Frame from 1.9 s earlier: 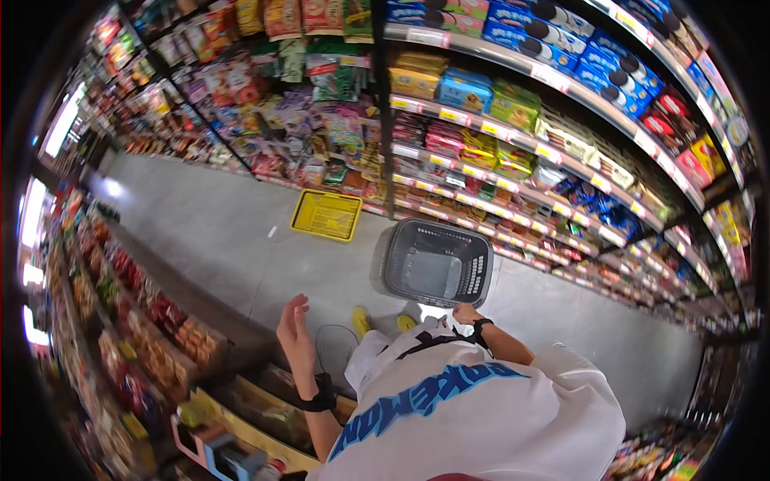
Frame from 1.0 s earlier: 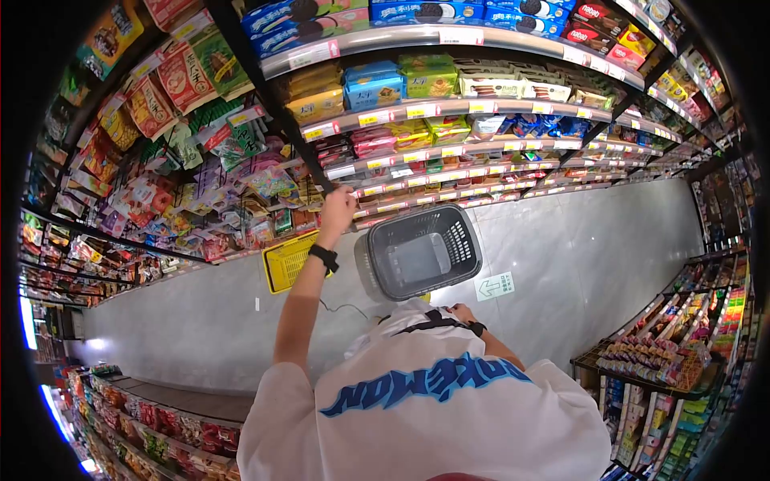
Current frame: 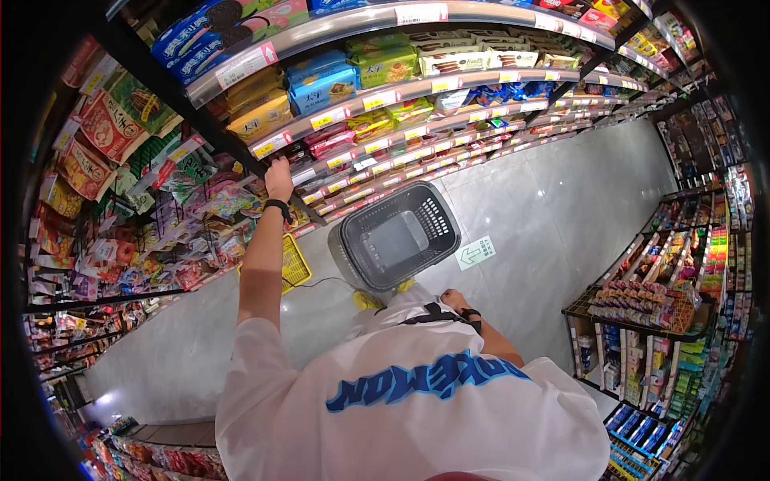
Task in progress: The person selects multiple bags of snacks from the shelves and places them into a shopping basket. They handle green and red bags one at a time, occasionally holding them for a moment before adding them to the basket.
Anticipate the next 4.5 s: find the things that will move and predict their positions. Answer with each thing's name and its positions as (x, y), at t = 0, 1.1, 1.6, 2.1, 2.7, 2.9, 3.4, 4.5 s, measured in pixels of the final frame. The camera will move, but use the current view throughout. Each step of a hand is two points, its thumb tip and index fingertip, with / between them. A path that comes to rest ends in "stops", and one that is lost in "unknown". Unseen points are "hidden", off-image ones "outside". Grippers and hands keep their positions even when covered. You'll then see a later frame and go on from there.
green and white snack bag: (183, 172) (183, 172) (183, 172) (183, 172) (183, 172) (183, 172) (183, 172) (168, 185)
left hand: (283, 169)/(282, 164) (307, 355)/(299, 348) (319, 368)/(313, 363) (322, 388)/(318, 384) (290, 377)/(288, 375) (267, 366)/(267, 364) (228, 343)/(229, 341) (155, 195)/(155, 191)
right hand: (441, 296)/(442, 296) (438, 286)/(444, 288) (418, 296)/(420, 294) (398, 314)/(403, 310) (333, 285)/(337, 285) (339, 286)/(344, 287) (312, 292)/(317, 293) (183, 187)/(193, 173)

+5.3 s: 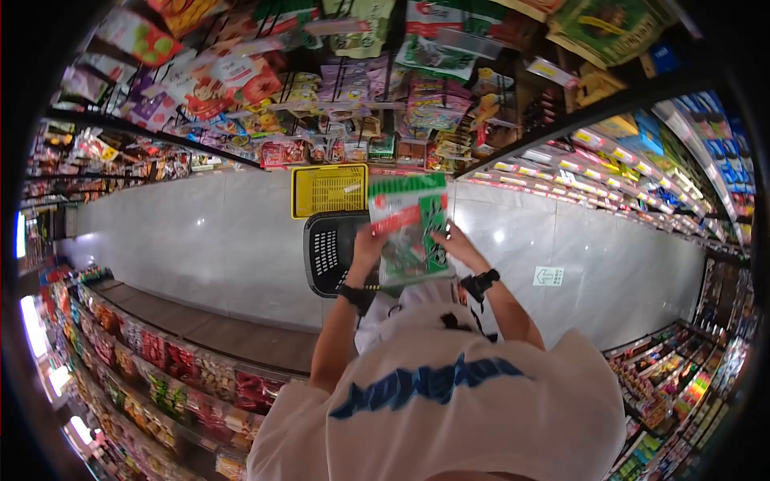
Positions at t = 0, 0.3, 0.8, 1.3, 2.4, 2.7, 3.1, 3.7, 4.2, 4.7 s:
yellow shopping basket: (328, 190) (328, 190) (331, 190) (282, 197) stops
green and white snack bag: (410, 228) (379, 265) (360, 198) stops
red sunflower seed bag with yellow lettering: outside outside outside outside outside outside outside (374, 178) (366, 233) (355, 204)
left hand: (386, 231)/(382, 226) (361, 264)/(357, 263) (348, 267)/(335, 267) (331, 292)/(326, 294) outside outside outside (322, 198)/(341, 183) (351, 232)/(350, 232) (346, 204)/(348, 208)
right hand: (432, 233)/(436, 219) (389, 258)/(394, 260) (353, 190)/(357, 191) (355, 178)/(356, 178) (516, 82)/(506, 72) outside outside (375, 198)/(394, 175) (367, 232)/(371, 227) (355, 205)/(358, 204)

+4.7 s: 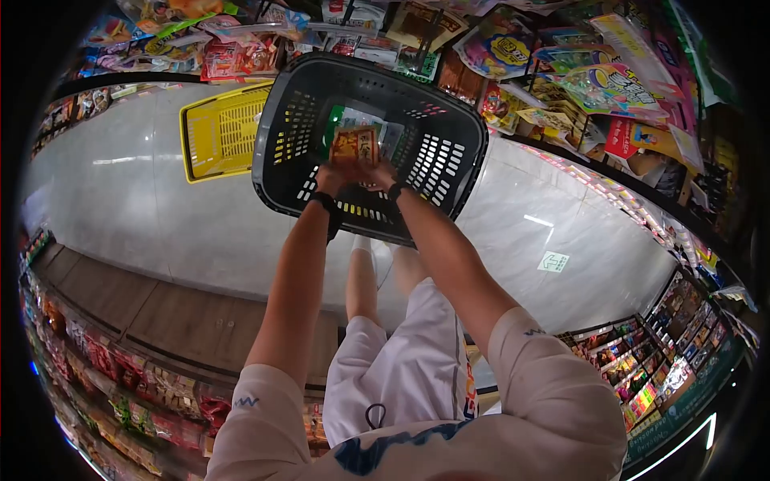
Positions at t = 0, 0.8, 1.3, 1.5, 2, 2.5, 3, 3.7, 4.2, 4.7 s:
red and tan sunflower seed bag: hidden hidden hidden hidden hidden hidden (393, 244) (351, 158) (353, 137) (353, 137)

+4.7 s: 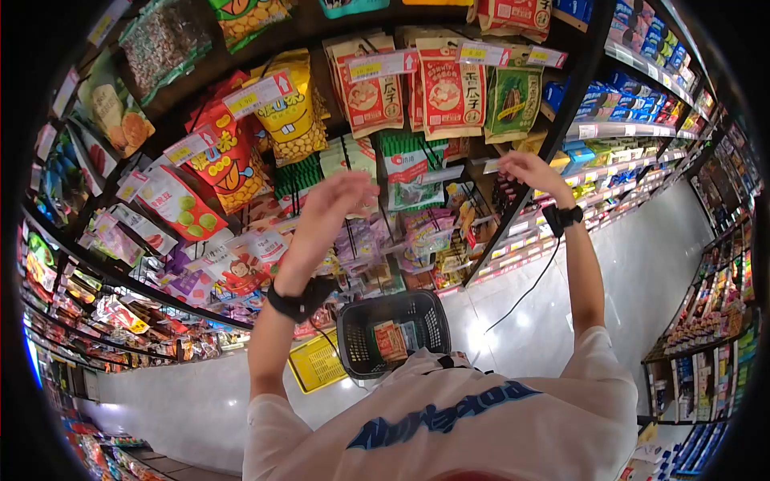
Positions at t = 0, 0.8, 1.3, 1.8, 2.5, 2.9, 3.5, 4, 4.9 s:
red and tan sunflower seed bag: (371, 89) (378, 95) (388, 104) (402, 158) (405, 349) (396, 347) (379, 338) stops
left hand: (363, 190)/(371, 179) (362, 97)/(358, 106) (366, 105)/(369, 117) (384, 182)/(382, 179) (397, 349)/(392, 348) (394, 346)/(391, 349) (389, 354)/(388, 349) (382, 333)/(384, 328) (352, 101)/(332, 100)
right hand: (507, 168)/(501, 167) (420, 132)/(421, 117) (431, 114)/(421, 108) (449, 189)/(440, 172) (406, 345)/(409, 334) (396, 347)/(398, 337) (406, 357)/(405, 356) (428, 331)/(424, 330) (385, 100)/(393, 77)

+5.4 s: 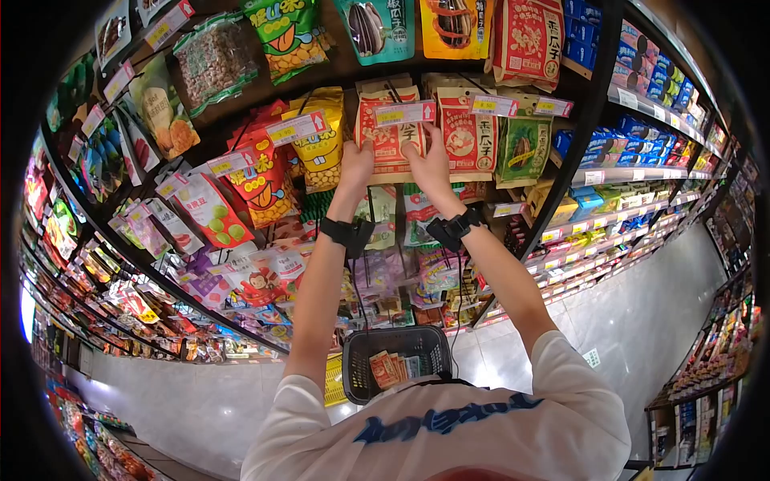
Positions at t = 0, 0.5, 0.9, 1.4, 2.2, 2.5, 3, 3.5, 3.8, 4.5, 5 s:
red and tan sunflower seed bag: (392, 138) (404, 177) (411, 275) (396, 383) (381, 372) stops
red and tan sunflower seed bag: hidden (387, 124) (387, 124) (387, 124) (387, 124) (387, 124) (387, 124) (389, 112) (389, 122) (415, 171) (407, 298)
left hand: (368, 140)/(366, 144) (377, 193)/(374, 193) (399, 307)/(388, 289) (400, 394)/(397, 388) (375, 392)/(375, 396) (371, 371)/(373, 370) (402, 165)/(413, 166) (397, 146)/(372, 132) (380, 137)/(366, 139) (399, 185)/(386, 181) (399, 317)/(395, 304)
right hand: (407, 143)/(425, 124) (424, 199)/(444, 172) (428, 295)/(441, 271) (409, 385)/(413, 375) (408, 398)/(409, 399) (426, 375)/(425, 373) (411, 159)/(409, 152) (403, 138)/(410, 121) (408, 142)/(419, 127) (444, 183)/(454, 169) (430, 308)/(434, 291)

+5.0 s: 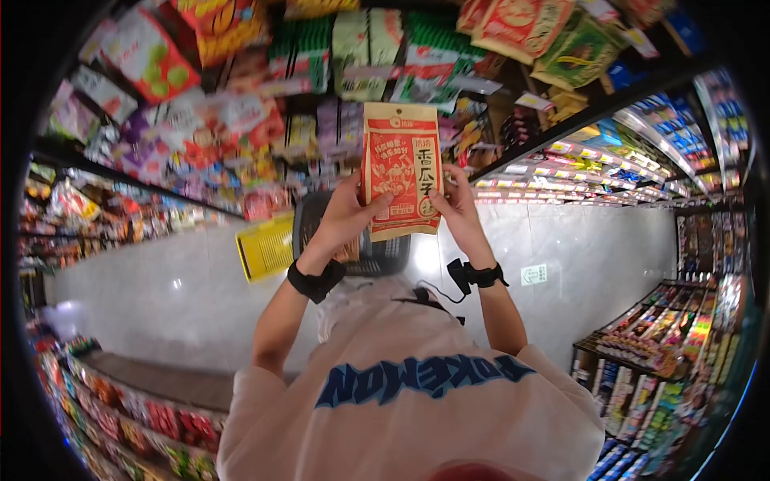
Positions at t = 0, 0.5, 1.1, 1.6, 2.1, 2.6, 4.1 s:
red and tan sunflower seed bag: (402, 170) (365, 259) (329, 240) stops
red and tan sunflower seed bag: (523, 22) (523, 22) (523, 22) (523, 22) (523, 22) (529, 15) (360, 248)
left hand: (391, 196)/(384, 176) (356, 262)/(348, 259) (339, 249)/(332, 249) (345, 259)/(345, 258) (470, 94)/(474, 95) (530, 26)/(505, 11) (353, 241)/(356, 243)
right hand: (432, 190)/(440, 169) (372, 255)/(378, 249) (337, 248)/(338, 245) (378, 258)/(380, 260) (513, 123)/(509, 119) (559, 51)/(557, 58) (371, 245)/(370, 242)

